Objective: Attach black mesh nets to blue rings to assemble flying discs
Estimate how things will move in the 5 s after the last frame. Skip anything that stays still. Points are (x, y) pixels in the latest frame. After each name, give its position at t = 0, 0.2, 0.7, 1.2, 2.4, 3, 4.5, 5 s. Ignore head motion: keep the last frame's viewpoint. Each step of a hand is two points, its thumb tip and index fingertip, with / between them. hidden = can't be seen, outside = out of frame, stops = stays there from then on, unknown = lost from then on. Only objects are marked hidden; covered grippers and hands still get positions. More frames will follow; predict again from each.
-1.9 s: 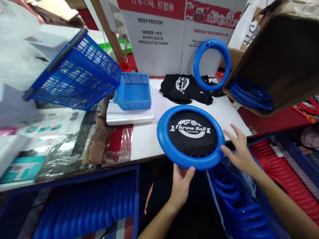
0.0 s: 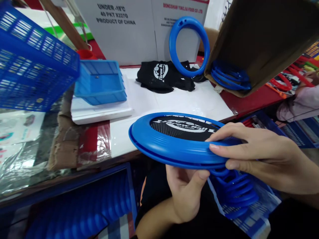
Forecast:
blue flying disc with black mesh center: (184, 139) (185, 140) (185, 137) (177, 131) (172, 129) (189, 155) (190, 157) (191, 159)
left hand: (205, 168)/(178, 138) (208, 171)/(180, 138) (206, 170)/(183, 140) (175, 156)/(173, 149) (167, 152)/(160, 146) (167, 171)/(162, 162) (165, 169)/(172, 155) (167, 173)/(171, 149)
right hand: (225, 166)/(206, 154) (228, 169)/(210, 155) (225, 166)/(210, 161) (193, 164)/(180, 164) (204, 136)/(200, 136) (222, 143)/(232, 127) (213, 165)/(202, 152) (213, 164)/(205, 152)

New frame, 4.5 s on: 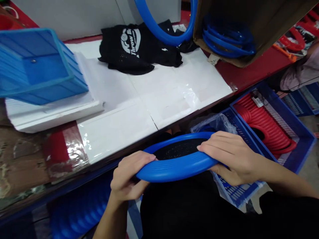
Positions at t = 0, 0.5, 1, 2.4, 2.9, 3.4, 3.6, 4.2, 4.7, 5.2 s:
blue flying disc with black mesh center: (178, 157) (182, 156) (180, 153) (180, 157) (169, 167) (178, 159) (173, 158) (176, 158) (168, 160) (172, 151)
left hand: (152, 172)/(156, 158) (156, 174)/(156, 148) (163, 164)/(165, 152) (174, 169)/(181, 157) (130, 184)/(137, 166) (163, 174)/(168, 159) (178, 172)/(184, 160) (164, 176)/(165, 155) (164, 175)/(165, 158) (172, 160)/(169, 149)
right hand: (207, 164)/(192, 150) (208, 159)/(198, 146) (198, 163)/(193, 149) (194, 171)/(187, 156) (204, 164)/(193, 148) (197, 172)/(190, 153) (187, 173)/(183, 160) (199, 165)/(191, 149) (181, 171)/(176, 156) (178, 157)/(175, 145)

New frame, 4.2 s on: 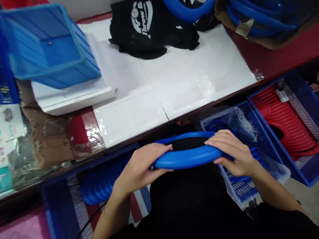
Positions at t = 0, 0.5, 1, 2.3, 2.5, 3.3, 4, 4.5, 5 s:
blue flying disc with black mesh center: (187, 151) (179, 152) (183, 144) (224, 130) (215, 142) (184, 153) (139, 167) (106, 204) (42, 230)
left hand: (174, 167)/(177, 147) (174, 166)/(176, 150) (183, 152)/(181, 141) (162, 163)/(164, 148) (166, 161)/(169, 140) (151, 159)/(141, 138) (118, 185)/(120, 183) (106, 220)/(106, 213) outside
right hand: (212, 161)/(204, 144) (192, 164)/(187, 149) (189, 150)/(187, 138) (245, 128)/(241, 116) (228, 127)/(221, 120) (222, 149)/(218, 133) (165, 149)/(159, 142) (147, 152)/(132, 157) (128, 133)/(116, 135)

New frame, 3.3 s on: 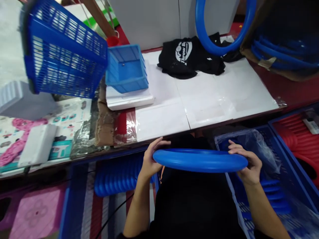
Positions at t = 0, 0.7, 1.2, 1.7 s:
blue flying disc with black mesh center: (200, 159) (156, 165) (116, 196) (61, 204)
left hand: (171, 158)/(166, 138) (136, 177)/(137, 177) (114, 211)/(114, 205) (57, 217)/(46, 221)
right hand: (238, 164)/(235, 148) (181, 154)/(177, 146) (164, 153)/(153, 154) (155, 133)/(146, 133)

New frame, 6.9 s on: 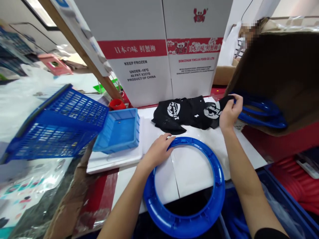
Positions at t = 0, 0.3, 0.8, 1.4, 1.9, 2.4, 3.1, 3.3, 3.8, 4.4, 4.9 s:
blue plastic ring: (184, 186) (183, 176) (185, 176) (185, 176) (183, 176) stops
black mesh net with Throw Ball logo: (215, 110) (195, 114) (160, 173) (178, 171) (177, 168) (179, 172) (181, 169) (185, 170) (185, 171) (182, 171) (180, 171)
left hand: (172, 146)/(176, 138) (176, 142)/(173, 126) (175, 141)/(177, 143) (177, 148)/(182, 145) (171, 145)/(178, 144) (175, 177)/(172, 173) (182, 183)/(185, 147) (181, 187)/(188, 156) (178, 153)/(174, 151) (177, 151)/(177, 153) (174, 147)/(175, 149)
right hand: (225, 99)/(220, 96) (214, 112)/(211, 114) (213, 142)/(202, 147) (188, 155)/(186, 151) (197, 156)/(199, 156) (188, 160)/(190, 161) (203, 149)/(201, 152) (192, 151)/(190, 150) (191, 152)/(192, 153) (183, 149)/(182, 150) (182, 150)/(178, 148)

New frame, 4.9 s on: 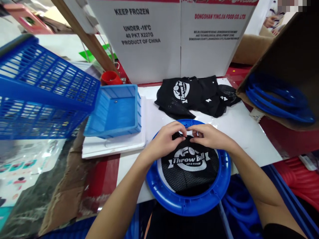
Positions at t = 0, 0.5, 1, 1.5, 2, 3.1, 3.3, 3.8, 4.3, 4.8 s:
black mesh net with Throw Ball logo: (189, 163) (182, 162) (185, 155) (185, 152) stops
left hand: (183, 136)/(185, 138) (179, 133)/(180, 133) (176, 136)/(181, 139) (178, 137)/(182, 140) (184, 140)/(191, 130) (181, 128)/(188, 129) (181, 129)/(188, 127) (179, 131)/(186, 127) (178, 133)/(184, 129) (185, 174)/(188, 171)
right hand: (191, 140)/(187, 137) (191, 140)/(191, 136) (197, 132)/(192, 136) (199, 130)/(189, 132) (202, 134)/(191, 140) (196, 132)/(189, 129) (196, 131)/(187, 128) (198, 131)/(187, 129) (196, 129)/(187, 126) (209, 185)/(196, 178)

